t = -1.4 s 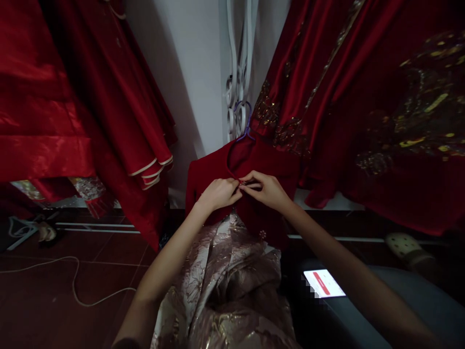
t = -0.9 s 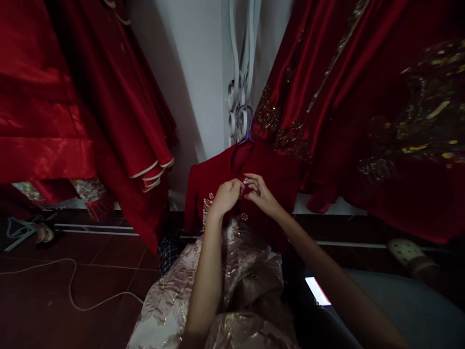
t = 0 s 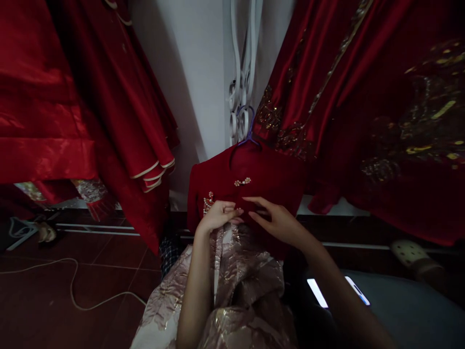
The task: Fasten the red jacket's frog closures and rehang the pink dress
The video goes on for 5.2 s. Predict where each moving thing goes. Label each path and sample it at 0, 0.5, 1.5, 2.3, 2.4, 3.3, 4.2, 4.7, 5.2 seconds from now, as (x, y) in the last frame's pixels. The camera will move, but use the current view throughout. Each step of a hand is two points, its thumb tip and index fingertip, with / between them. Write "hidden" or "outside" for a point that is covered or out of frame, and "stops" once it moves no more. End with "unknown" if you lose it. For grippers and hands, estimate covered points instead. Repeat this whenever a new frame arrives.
left hand: (244, 213)/(240, 215) (236, 217)/(235, 217) (212, 206)/(208, 199) (212, 201)/(210, 195) (212, 201)/(210, 195) (210, 203)/(211, 199) (215, 219)/(207, 204) (214, 213)/(210, 208) (210, 208)/(205, 204)
right hand: (253, 214)/(245, 200) (235, 223)/(239, 212) (222, 210)/(222, 201) (217, 199)/(217, 191) (217, 198)/(217, 192) (230, 200)/(227, 198) (238, 224)/(238, 219) stops

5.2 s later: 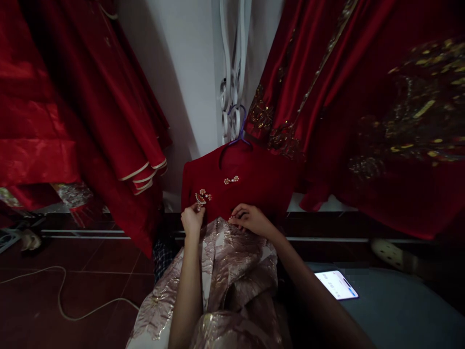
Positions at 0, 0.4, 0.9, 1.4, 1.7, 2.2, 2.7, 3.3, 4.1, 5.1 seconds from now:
left hand: (204, 209)/(199, 204) (196, 208)/(195, 205) (208, 224)/(210, 220) (210, 223)/(213, 221) (215, 236)/(212, 215) (216, 235)/(209, 215) (206, 226)/(206, 216) (210, 220)/(211, 217) (213, 217)/(211, 216) (212, 220)/(209, 217)
right hand: (231, 222)/(234, 217) (233, 218)/(234, 214) (223, 215)/(225, 211) (223, 216)/(224, 213) (224, 216)/(226, 213) (225, 216)/(227, 213) (227, 215)/(227, 212) (224, 216)/(224, 213) (216, 212)/(215, 210) (220, 220)/(221, 213)

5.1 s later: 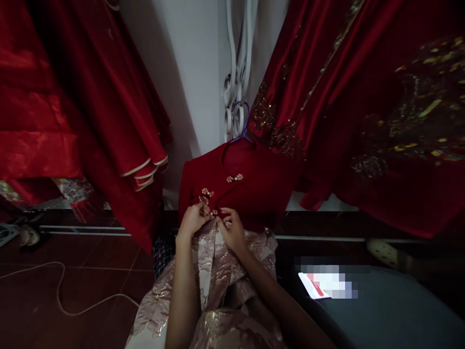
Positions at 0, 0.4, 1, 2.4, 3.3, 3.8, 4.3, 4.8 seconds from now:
red jacket with frog closures: (237, 182) (238, 182) (237, 181) (240, 183) (244, 185) (247, 186) (243, 185) (242, 189)
left hand: (213, 218)/(210, 214) (215, 214)/(210, 214) (216, 215)/(212, 214) (211, 198)/(210, 194) (241, 182)/(239, 178) stops
right hand: (221, 218)/(222, 211) (222, 219)/(219, 212) (220, 219)/(219, 210) (225, 224)/(227, 223) (225, 223)/(229, 225) (221, 226)/(228, 225) (253, 184)/(255, 187) (233, 148)/(244, 149)

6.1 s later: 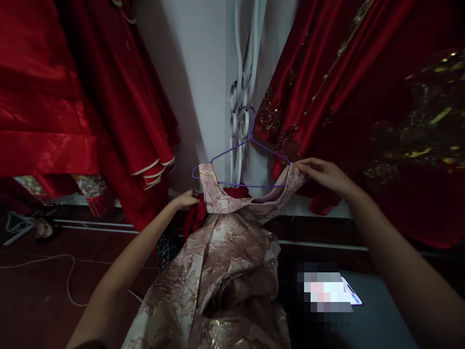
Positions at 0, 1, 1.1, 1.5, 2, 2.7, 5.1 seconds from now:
red jacket with frog closures: hidden (236, 196) (236, 196) (236, 196) (236, 196) (236, 196) (197, 213)
right hand: (299, 168)/(295, 167) (293, 204)/(290, 205) (288, 195)/(285, 196) (314, 181)/(313, 180) (315, 173)/(315, 171) (289, 159)/(288, 157) (284, 156)/(285, 159)

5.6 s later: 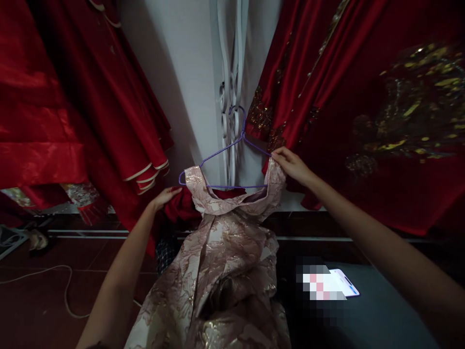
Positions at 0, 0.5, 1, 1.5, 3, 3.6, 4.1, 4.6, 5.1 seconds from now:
red jacket with frog closures: (182, 205) (204, 197) (205, 186) (198, 188) (244, 189) (243, 187) (238, 187) (235, 189) (234, 188)
pink brocade dress: (225, 264) (226, 269) (226, 265) (223, 268) (221, 289) stops
purple wire hanger: (241, 149) (243, 148) (239, 138) stops
left hand: (184, 191)/(185, 192) (224, 149)/(224, 149) (220, 156)/(218, 161) (214, 160)/(215, 164) (217, 172)/(214, 167) (235, 192)/(233, 183) (231, 192)/(220, 186) (233, 198)/(236, 192) (238, 196)/(236, 196)
right hand: (272, 155)/(272, 158) (277, 158)/(278, 158) (250, 170)/(251, 175) (236, 179)/(236, 188) (228, 182)/(233, 182) (242, 197)/(246, 189) (240, 193)/(241, 188) stops

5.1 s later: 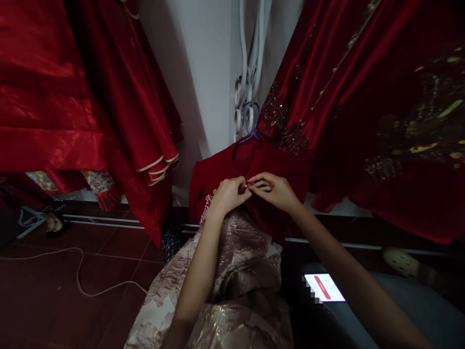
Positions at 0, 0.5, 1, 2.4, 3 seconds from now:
left hand: (248, 192)/(246, 192) (246, 191)/(247, 192) (250, 197)/(253, 189) (216, 196)/(217, 195) (219, 199)/(218, 193)
right hand: (252, 190)/(250, 184) (251, 191)/(250, 183) (250, 204)/(257, 184) (225, 201)/(228, 194) (222, 196)/(226, 190)

